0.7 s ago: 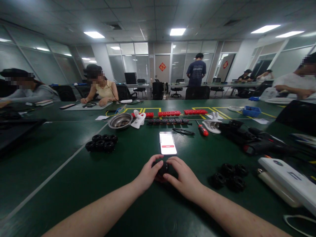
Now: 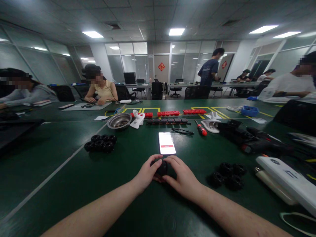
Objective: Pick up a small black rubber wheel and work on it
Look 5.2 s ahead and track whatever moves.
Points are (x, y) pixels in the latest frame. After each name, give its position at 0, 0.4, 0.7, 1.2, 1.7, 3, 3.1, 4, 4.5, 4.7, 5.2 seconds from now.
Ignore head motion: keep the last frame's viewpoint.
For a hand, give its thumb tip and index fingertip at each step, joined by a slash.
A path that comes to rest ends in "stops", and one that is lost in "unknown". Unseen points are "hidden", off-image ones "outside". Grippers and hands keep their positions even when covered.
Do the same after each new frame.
left hand: (161, 159)/(162, 158) (163, 161)/(163, 158) (162, 161)/(163, 158) (161, 159)/(163, 157) (159, 158)/(161, 156) (164, 162)/(162, 157) stops
right hand: (166, 177)/(162, 163) (166, 170)/(166, 169) (165, 178)/(162, 164) (164, 180)/(162, 167) (164, 173)/(165, 166) (164, 172)/(163, 165) (163, 175)/(162, 165) (166, 174)/(165, 165) (168, 174)/(165, 166) (167, 178)/(165, 160) (166, 179)/(164, 162)

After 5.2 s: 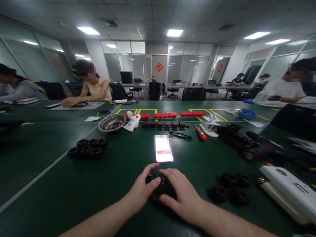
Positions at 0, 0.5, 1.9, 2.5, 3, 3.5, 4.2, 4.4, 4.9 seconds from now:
right hand: (162, 196)/(159, 175) (161, 198)/(160, 176) (162, 191)/(163, 181) (162, 190)/(163, 182) (163, 191)/(162, 179) (163, 192)/(162, 180) (163, 196)/(160, 175) (162, 193)/(162, 178) (162, 191)/(162, 180)

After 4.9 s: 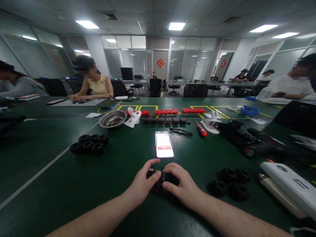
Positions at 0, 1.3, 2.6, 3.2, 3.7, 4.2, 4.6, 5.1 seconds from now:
right hand: (163, 185)/(162, 174) (163, 188)/(162, 169) (164, 188)/(161, 172) (163, 191)/(161, 171) stops

